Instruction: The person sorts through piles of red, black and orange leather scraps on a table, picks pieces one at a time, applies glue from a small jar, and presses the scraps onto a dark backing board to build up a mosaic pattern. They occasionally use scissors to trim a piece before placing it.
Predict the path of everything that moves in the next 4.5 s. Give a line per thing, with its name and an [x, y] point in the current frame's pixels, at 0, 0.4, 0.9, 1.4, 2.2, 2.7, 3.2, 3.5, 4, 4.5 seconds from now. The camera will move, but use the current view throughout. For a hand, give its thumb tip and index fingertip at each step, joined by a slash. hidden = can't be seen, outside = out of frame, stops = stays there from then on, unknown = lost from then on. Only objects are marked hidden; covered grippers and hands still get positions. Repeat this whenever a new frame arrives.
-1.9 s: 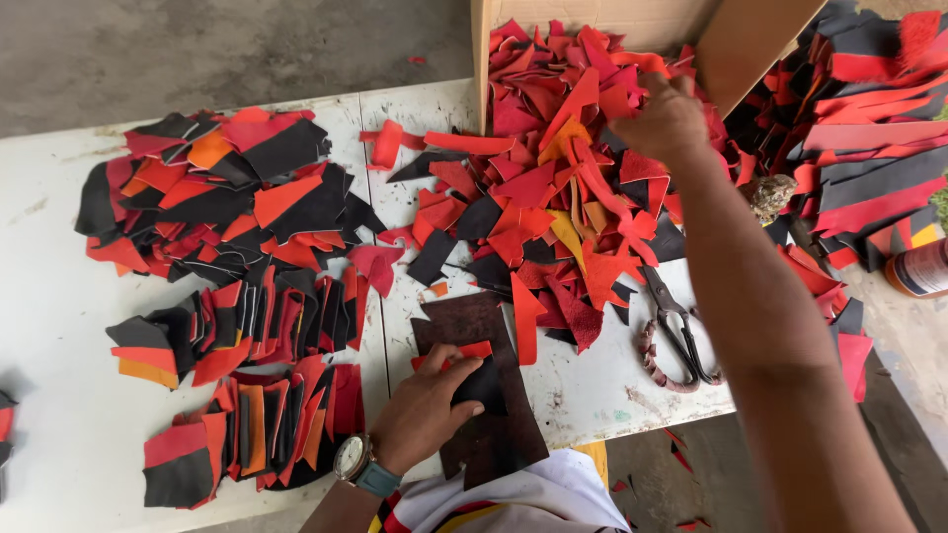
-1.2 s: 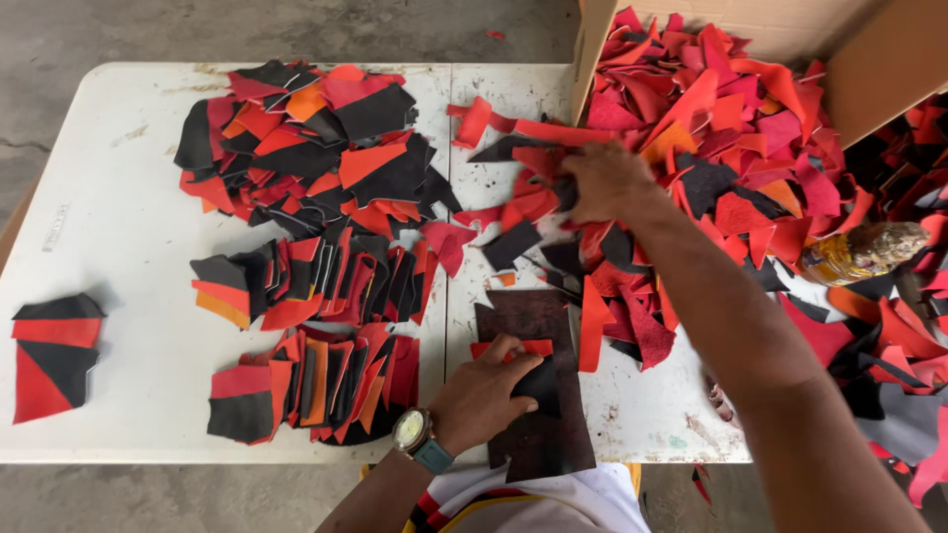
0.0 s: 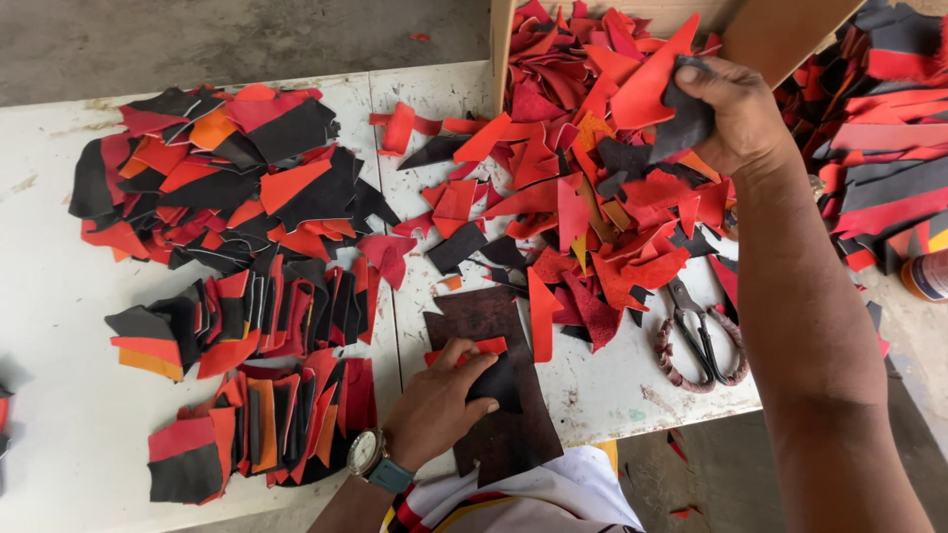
tapered red leather strip: [541, 314] [541, 314] [541, 314] [541, 314] [538, 368] [559, 356] [527, 374] [526, 371] [551, 356] [612, 318]
handful of red and black leather scraps: [656, 95] [687, 116] [708, 190] hidden hidden hidden hidden hidden hidden hidden
left hand: [494, 409]/[491, 357] [497, 410]/[497, 354] [499, 414]/[497, 358] [491, 415]/[489, 365] [495, 408]/[492, 359] [494, 408]/[495, 362] [507, 401]/[501, 371] [508, 402]/[510, 364] [511, 400]/[509, 357] [510, 400]/[502, 355]
right hand: [687, 70]/[666, 67] [720, 96]/[678, 63] [688, 168]/[679, 157] [650, 221]/[658, 189] [523, 332]/[523, 317] [594, 353]/[571, 334] [544, 394]/[548, 377] [540, 420]/[549, 360] [592, 351]/[580, 336] [603, 288]/[605, 265]

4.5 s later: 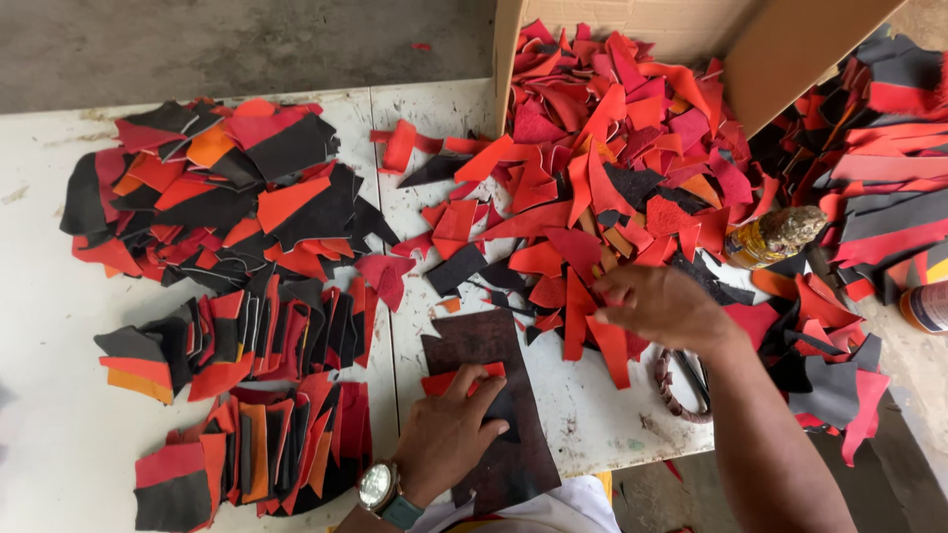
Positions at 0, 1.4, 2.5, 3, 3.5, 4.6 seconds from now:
wide angular red leather scrap: hidden hidden hidden [616, 161] [660, 233] [518, 383]
right hand: [602, 316]/[604, 292] [578, 170]/[589, 152] [595, 227]/[600, 197] [624, 170]/[616, 178] [670, 226]/[679, 206] [536, 404]/[542, 379]

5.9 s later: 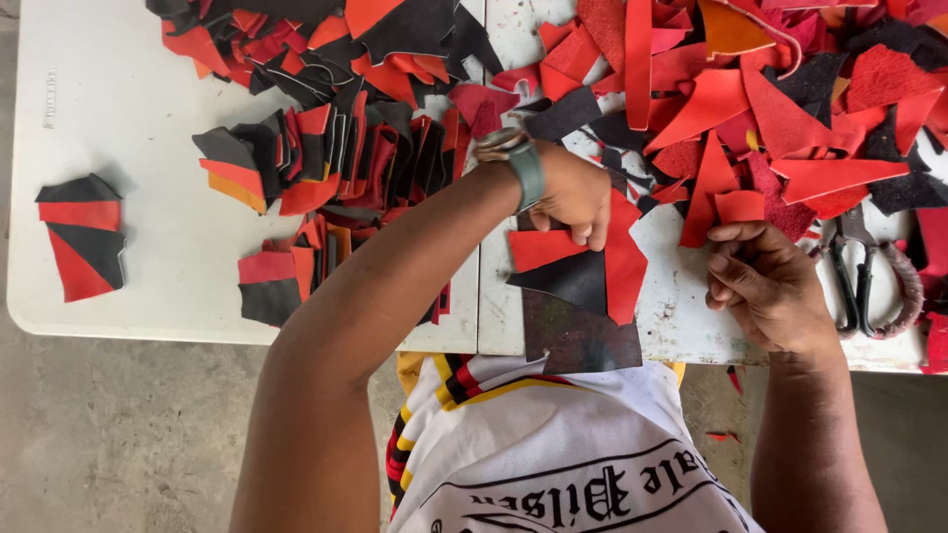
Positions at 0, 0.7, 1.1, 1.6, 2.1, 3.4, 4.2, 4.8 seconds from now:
wide angular red leather scrap: [624, 259] [615, 261] [613, 257] [740, 183] stops
left hand: [575, 238]/[594, 245] [573, 299]/[581, 274] [575, 293]/[581, 271] [564, 295]/[572, 272] [565, 301]/[572, 279] [577, 298]/[580, 275] stops
right hand: [722, 263]/[719, 237] [670, 260]/[682, 244] [621, 273]/[645, 253] [764, 78]/[801, 77] outside outside outside outside

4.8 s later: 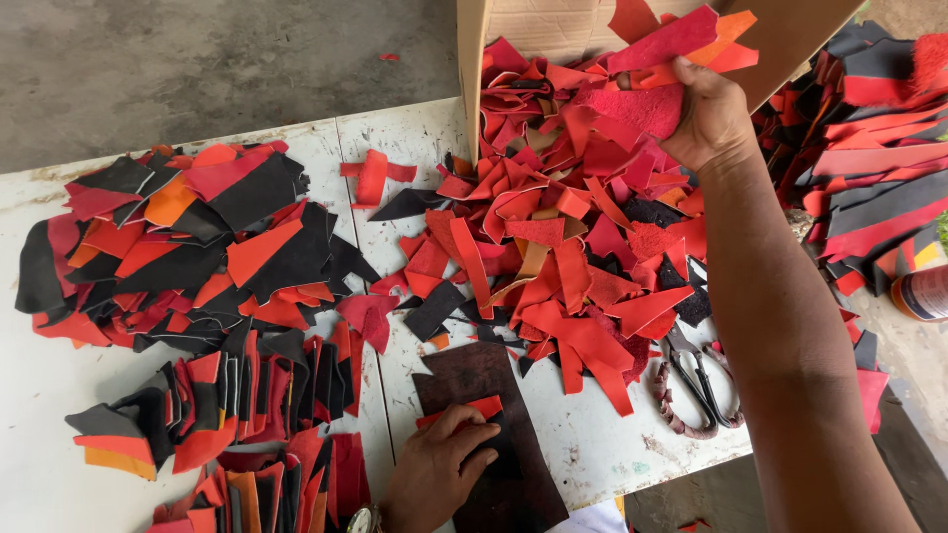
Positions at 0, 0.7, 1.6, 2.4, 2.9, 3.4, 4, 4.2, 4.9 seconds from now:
narrow pointed red leather sliver: hidden hidden [615, 242] [523, 398] [519, 411] [540, 403] [514, 414] [515, 415] [513, 424]
handful of red and crimson leather scraps: [667, 67] [612, 104] hidden hidden hidden hidden hidden hidden hidden
left hand: [493, 457]/[492, 432] [493, 457]/[492, 433] [467, 423]/[478, 397] [469, 421]/[474, 395] [471, 418]/[473, 393] [471, 415]/[469, 387] [474, 422]/[474, 396] [474, 424]/[474, 396] [483, 432]/[481, 403]
right hand: [683, 52]/[648, 55] [630, 67]/[669, 47] [631, 259]/[616, 219] [531, 392]/[529, 362] [519, 391]/[522, 373] [546, 394]/[530, 369] [504, 378]/[506, 361] [504, 381]/[507, 362] [532, 427]/[529, 377]

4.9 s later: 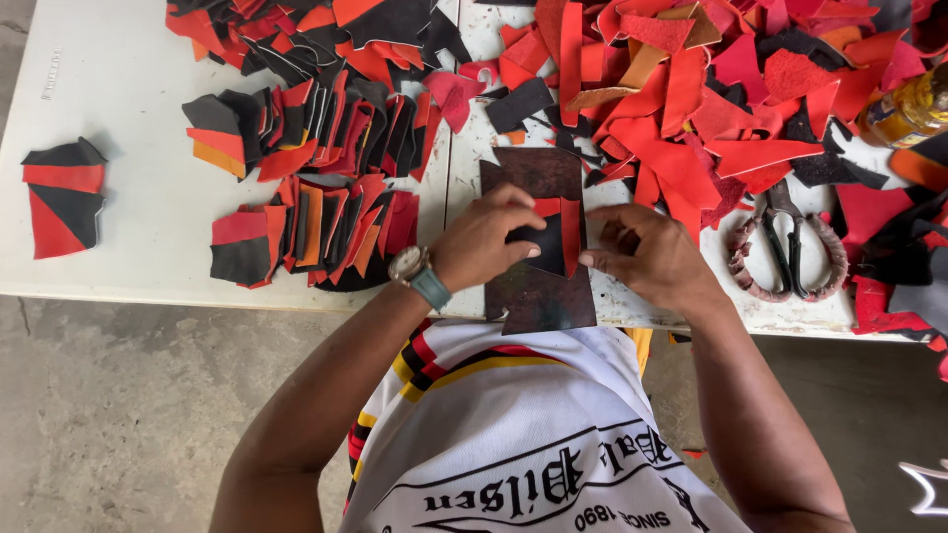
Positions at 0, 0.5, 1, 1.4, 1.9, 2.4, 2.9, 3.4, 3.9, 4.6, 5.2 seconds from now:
red and black joined leather patch: [539, 234] [524, 231] [524, 231] [524, 231] [524, 231] [524, 231] [524, 231] [524, 231] [524, 231] [549, 230] [497, 203]
small glass glue jar: [896, 116] [896, 116] [896, 116] [896, 116] [896, 116] [878, 176] [717, 403] [471, 106] [469, 128] [458, 135] [458, 135]
glue-crusted jar lid: outside outside outside outside outside [906, 208] [806, 373] [660, 274] stops
left hand: [534, 254]/[540, 227] [538, 298]/[552, 258] [531, 302]/[563, 268] [520, 314]/[559, 289] [544, 265]/[558, 246] [679, 258]/[660, 150] [708, 473]/[695, 402] [507, 128]/[462, 85] [498, 158]/[453, 94] [556, 247]/[546, 194] [504, 208]/[493, 196]
right hand: [586, 260]/[597, 216] [572, 278]/[578, 206] [577, 288]/[585, 209] [575, 279]/[590, 217] [945, 151]/outside [839, 210]/[920, 156] [766, 418]/[785, 341] [644, 311]/[689, 217] [545, 135]/[496, 91] [519, 148]/[486, 146] [610, 138]/[573, 103]

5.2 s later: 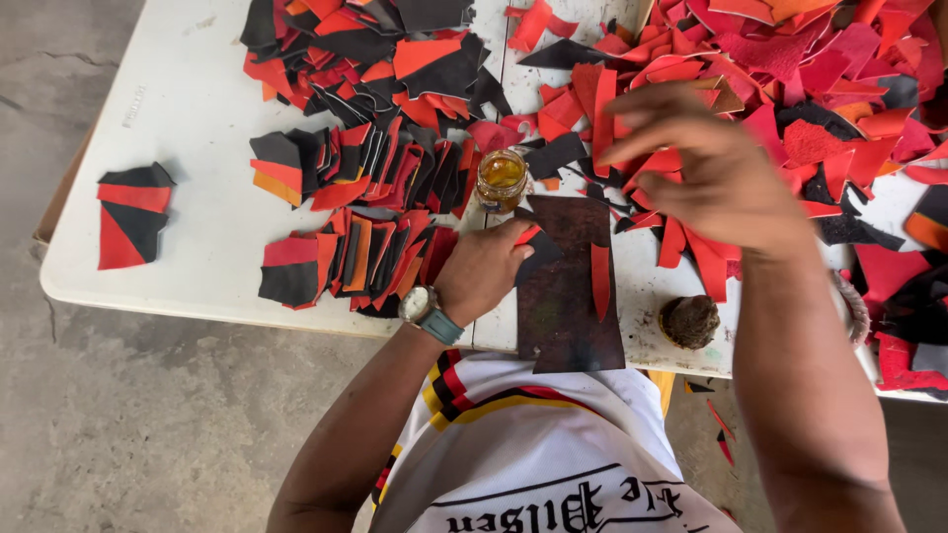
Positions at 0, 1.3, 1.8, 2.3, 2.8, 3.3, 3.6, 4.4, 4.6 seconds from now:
red and black joined leather patch: [530, 244] [540, 311] [534, 304] [536, 312] [525, 299] [448, 288] [437, 289] [503, 293] [510, 286]
left hand: [534, 249]/[524, 238] [541, 296]/[547, 283] [523, 275]/[528, 262] [539, 293]/[539, 280] [516, 274]/[519, 259] [435, 268]/[436, 251] [434, 292]/[438, 277] [500, 268]/[502, 258] [502, 262]/[502, 249]
right hand: [644, 193]/[613, 161] [633, 339]/[595, 297] [634, 366]/[600, 319] [618, 348]/[587, 302] [612, 368]/[583, 299] [543, 235]/[534, 172] [520, 226]/[510, 189] [620, 289]/[573, 281] [620, 295]/[574, 283]

